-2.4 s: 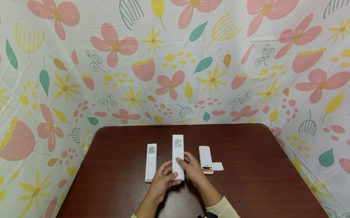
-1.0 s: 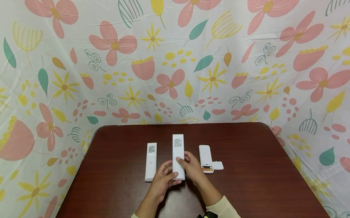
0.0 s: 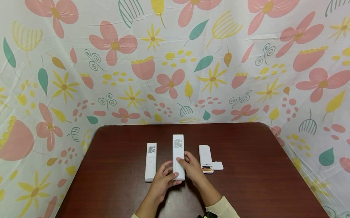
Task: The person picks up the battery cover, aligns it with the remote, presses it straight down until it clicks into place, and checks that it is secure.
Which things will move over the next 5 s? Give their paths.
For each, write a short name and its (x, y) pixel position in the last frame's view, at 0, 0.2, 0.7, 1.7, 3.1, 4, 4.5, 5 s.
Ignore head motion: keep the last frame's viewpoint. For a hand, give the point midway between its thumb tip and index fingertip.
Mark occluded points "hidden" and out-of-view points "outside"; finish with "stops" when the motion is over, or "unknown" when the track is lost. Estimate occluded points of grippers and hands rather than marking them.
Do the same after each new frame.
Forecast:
right hand: (183, 156) (183, 155) (185, 157) (185, 158) (186, 161) stops

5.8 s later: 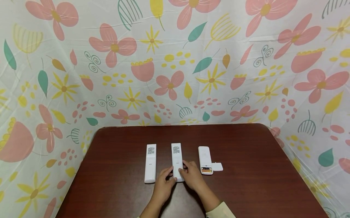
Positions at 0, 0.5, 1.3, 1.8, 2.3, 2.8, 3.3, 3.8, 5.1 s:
left hand: (181, 172) (179, 170) (182, 166) (187, 166) (192, 165) (196, 166) (200, 168) (204, 168) (207, 170)
right hand: (186, 165) (186, 164) (189, 163) (194, 161) (200, 159) (206, 158) (213, 158) (220, 160) (222, 167)

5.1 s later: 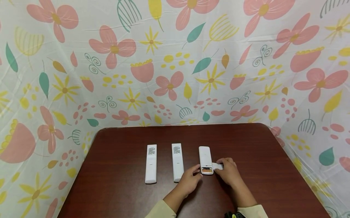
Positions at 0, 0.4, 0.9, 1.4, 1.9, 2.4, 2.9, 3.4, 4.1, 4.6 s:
short rounded white remote: (206, 160) (206, 160) (206, 160) (206, 160) (205, 161) (205, 162) (203, 161) (200, 159) (194, 157) (189, 157)
small white battery cover: (218, 167) (218, 166) (217, 166) (217, 166) (216, 168) (215, 168) (214, 167) (212, 165) (207, 165) (204, 165)
left hand: (207, 169) (208, 169) (207, 169) (206, 168) (207, 168) (208, 169) (206, 168) (202, 164) (195, 158) (192, 158)
right hand: (222, 166) (222, 167) (221, 166) (219, 166) (219, 167) (218, 168) (216, 166) (214, 163) (209, 162) (205, 161)

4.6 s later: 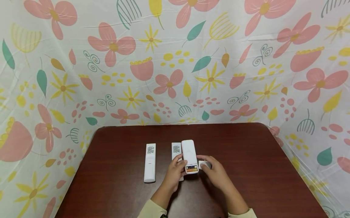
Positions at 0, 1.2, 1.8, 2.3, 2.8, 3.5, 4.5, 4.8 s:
short rounded white remote: (190, 157) (183, 154) stops
small white battery cover: (204, 165) (200, 168) (195, 169) (192, 170) (190, 170) (189, 169) stops
left hand: (191, 157) (185, 156) stops
right hand: (204, 161) (203, 163) (201, 167) (199, 167) (197, 167) (195, 164) stops

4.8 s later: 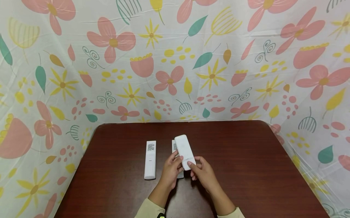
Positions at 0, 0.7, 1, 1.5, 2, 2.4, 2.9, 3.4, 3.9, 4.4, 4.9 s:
left hand: (187, 153) (190, 155) (190, 155) (190, 155) (191, 156) stops
right hand: (194, 161) (195, 160) (197, 156) (194, 160) (192, 162) (193, 162) (192, 162) (193, 163) (192, 162) (199, 153) (200, 153)

